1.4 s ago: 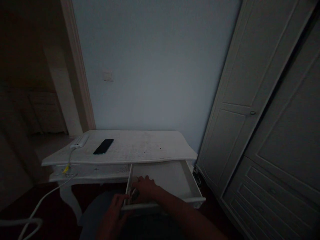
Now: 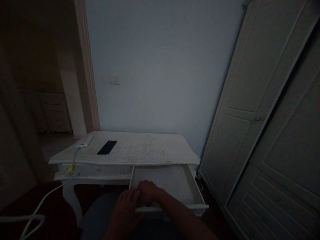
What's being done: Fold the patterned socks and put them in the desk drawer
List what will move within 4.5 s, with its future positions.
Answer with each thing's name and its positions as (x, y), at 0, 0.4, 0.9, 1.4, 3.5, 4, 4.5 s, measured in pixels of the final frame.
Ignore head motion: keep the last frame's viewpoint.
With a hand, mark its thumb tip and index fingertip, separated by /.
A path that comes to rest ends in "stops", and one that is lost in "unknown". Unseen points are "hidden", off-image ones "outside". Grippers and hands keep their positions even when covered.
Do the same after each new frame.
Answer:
beige and brown patterned cloth bundle (socks): (140, 196) (163, 189) (140, 184) (176, 188) (125, 211) (160, 201) (139, 206)
left hand: (141, 214)/(140, 193) (140, 213)/(141, 204) (139, 213)/(141, 206) (140, 213)/(139, 206) unknown
right hand: (138, 206)/(136, 196) (164, 199)/(162, 185) (137, 185)/(140, 174) (170, 190)/(171, 181) (129, 226)/(125, 205) (161, 208)/(159, 191) (148, 208)/(144, 194)

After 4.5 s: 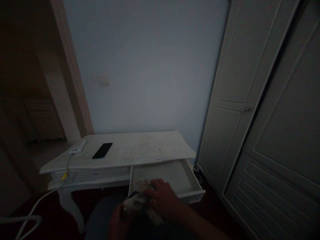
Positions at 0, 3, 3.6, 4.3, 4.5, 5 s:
beige and brown patterned cloth bundle (socks): (138, 205) (122, 206) (151, 185) (155, 181) (157, 180) (144, 185)
right hand: (147, 205)/(142, 192) (124, 225)/(123, 204) (151, 187)/(151, 176) unknown

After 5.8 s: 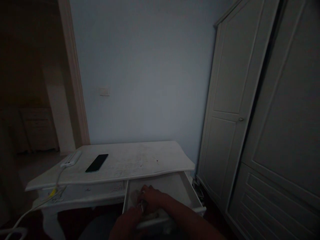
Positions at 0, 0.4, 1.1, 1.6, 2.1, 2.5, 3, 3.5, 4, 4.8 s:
beige and brown patterned cloth bundle (socks): (142, 204) (153, 205) (165, 191) (136, 203) (134, 203) (132, 204) (174, 204) (161, 207) (144, 233) (185, 182)
left hand: (140, 232)/(145, 214) (141, 233)/(144, 216) (140, 233)/(143, 216) (140, 230)/(146, 216) (141, 231)/(143, 216) (140, 230)/(147, 215) (140, 229)/(142, 221) (143, 224)/(143, 201) (135, 231)/(144, 217) (144, 229)/(143, 226)
right hand: (146, 216)/(137, 205) (159, 216)/(151, 203) (166, 192)/(162, 186) (138, 213)/(134, 204) unknown

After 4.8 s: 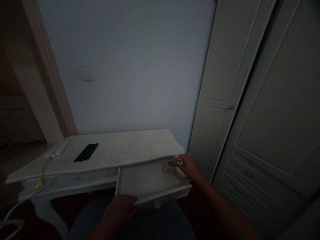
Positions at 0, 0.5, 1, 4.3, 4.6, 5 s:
beige and brown patterned cloth bundle (socks): (175, 165) (193, 185) hidden (125, 188) (102, 197) (101, 198)
right hand: (177, 166)/(177, 160) (187, 179)/(185, 184) unknown

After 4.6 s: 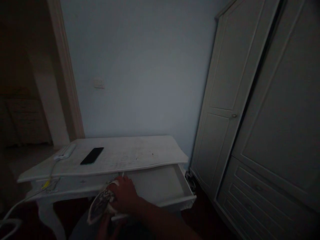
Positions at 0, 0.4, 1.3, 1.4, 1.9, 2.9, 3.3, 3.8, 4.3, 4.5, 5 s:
beige and brown patterned cloth bundle (socks): (104, 203) (104, 204) (183, 203) (182, 205) (178, 204) (157, 199) (145, 203) (157, 199) (142, 185) (161, 181) (137, 198)
right hand: (107, 206)/(107, 188) (108, 205)/(108, 191) (187, 211)/(181, 198) (188, 210)/(182, 197) (184, 210)/(178, 196) (158, 201)/(155, 197) (142, 202)/(138, 202) (155, 203)/(154, 200) (145, 181)/(142, 176) (162, 180)/(159, 176) (139, 206)/(134, 196)

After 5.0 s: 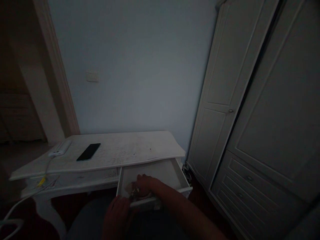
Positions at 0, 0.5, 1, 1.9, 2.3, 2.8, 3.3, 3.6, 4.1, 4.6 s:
beige and brown patterned cloth bundle (socks): (135, 191) (134, 182) (131, 183) (125, 186) (125, 189) (137, 198) (161, 189) (136, 200) (168, 198) (133, 206)
left hand: (133, 208)/(131, 203) (134, 208)/(131, 202) (134, 207)/(131, 203) (132, 207)/(132, 200) (132, 206)/(133, 201) (132, 208)/(131, 200) (130, 208)/(127, 200) (126, 208)/(126, 203) (128, 208)/(127, 202) (121, 209)/(126, 207)
right hand: (138, 199)/(133, 190) (135, 182)/(134, 173) unknown

